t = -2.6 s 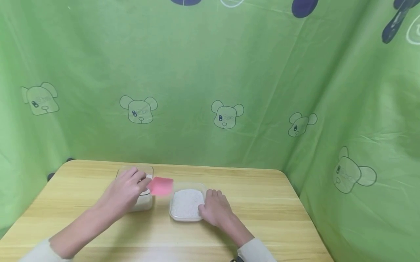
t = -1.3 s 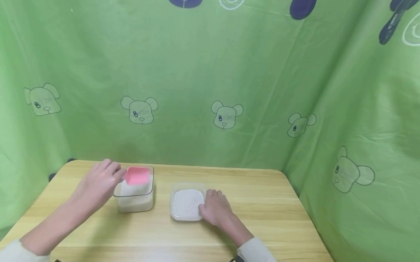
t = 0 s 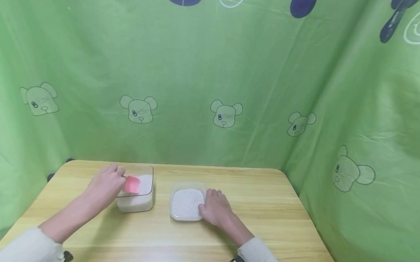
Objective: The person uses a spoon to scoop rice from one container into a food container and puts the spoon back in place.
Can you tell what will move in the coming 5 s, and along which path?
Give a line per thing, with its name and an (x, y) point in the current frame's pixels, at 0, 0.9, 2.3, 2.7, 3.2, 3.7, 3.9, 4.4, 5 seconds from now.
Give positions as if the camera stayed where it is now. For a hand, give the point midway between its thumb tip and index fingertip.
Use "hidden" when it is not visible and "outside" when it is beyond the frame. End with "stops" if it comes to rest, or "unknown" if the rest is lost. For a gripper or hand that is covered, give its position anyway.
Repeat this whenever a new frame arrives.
left hand: (130, 181) (145, 183) (150, 187) (148, 187) (141, 182) (141, 185) (141, 186) (140, 187) (137, 185)

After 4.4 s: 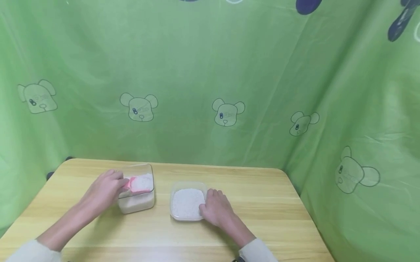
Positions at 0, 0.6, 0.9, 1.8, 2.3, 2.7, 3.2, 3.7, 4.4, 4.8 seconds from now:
pink plastic scoop: (138, 183) (137, 183) (136, 182) (135, 178) (140, 176) (154, 175) (162, 178) (168, 179) (170, 182) (171, 184)
left hand: (140, 186) (137, 185) (135, 183) (133, 180) (140, 177) (153, 178) (163, 179) (168, 180) (170, 182) (172, 184)

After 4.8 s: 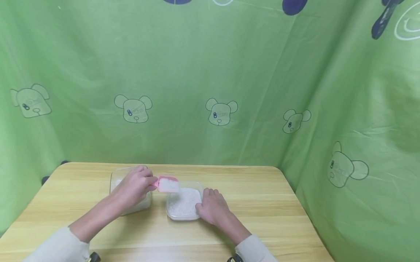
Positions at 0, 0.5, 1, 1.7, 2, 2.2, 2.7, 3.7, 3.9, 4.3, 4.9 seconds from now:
pink plastic scoop: (167, 184) (172, 188) (176, 190) (182, 192) (183, 192) (184, 193) (182, 190) (166, 180) (160, 178) (152, 176) (143, 175)
left hand: (168, 184) (172, 188) (177, 188) (182, 189) (183, 188) (183, 187) (180, 184) (164, 180) (160, 178) (152, 177) (143, 175)

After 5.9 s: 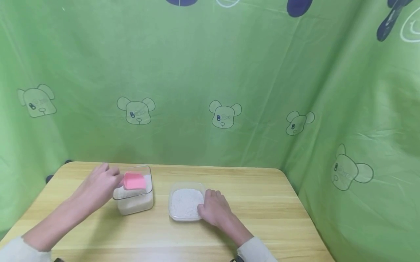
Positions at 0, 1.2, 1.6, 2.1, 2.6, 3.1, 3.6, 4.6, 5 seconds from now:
pink plastic scoop: (133, 181) (131, 189) (135, 189) (138, 188) stops
left hand: (133, 184) (133, 188) (137, 187) (144, 185) (141, 184) (140, 184) stops

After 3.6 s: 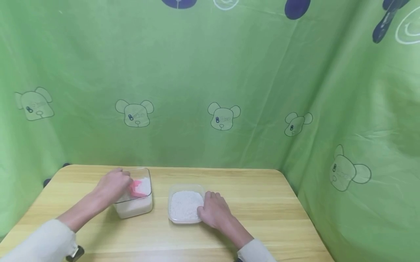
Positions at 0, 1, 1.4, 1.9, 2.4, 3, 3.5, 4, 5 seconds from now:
pink plastic scoop: (138, 188) (136, 188) (135, 188) (134, 188) (132, 186) (133, 181) (144, 178) (154, 179) (163, 184)
left hand: (140, 187) (139, 187) (137, 189) (133, 189) (130, 187) (133, 182) (142, 179) (153, 180) (162, 184)

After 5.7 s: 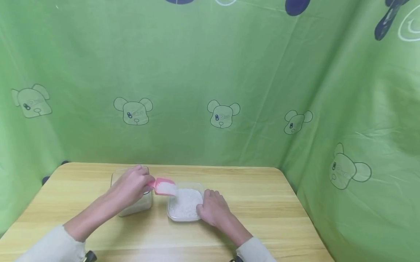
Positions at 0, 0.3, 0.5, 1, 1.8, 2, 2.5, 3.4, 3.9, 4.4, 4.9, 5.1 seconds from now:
pink plastic scoop: (164, 187) (164, 189) (165, 190) (170, 188) (176, 183) (174, 184) (163, 179) (133, 176) (120, 184) (121, 186) (123, 189) (125, 189)
left hand: (164, 185) (164, 187) (165, 188) (170, 185) (175, 182) (172, 182) (161, 178) (132, 175) (120, 179) (126, 182) (127, 182) (130, 184)

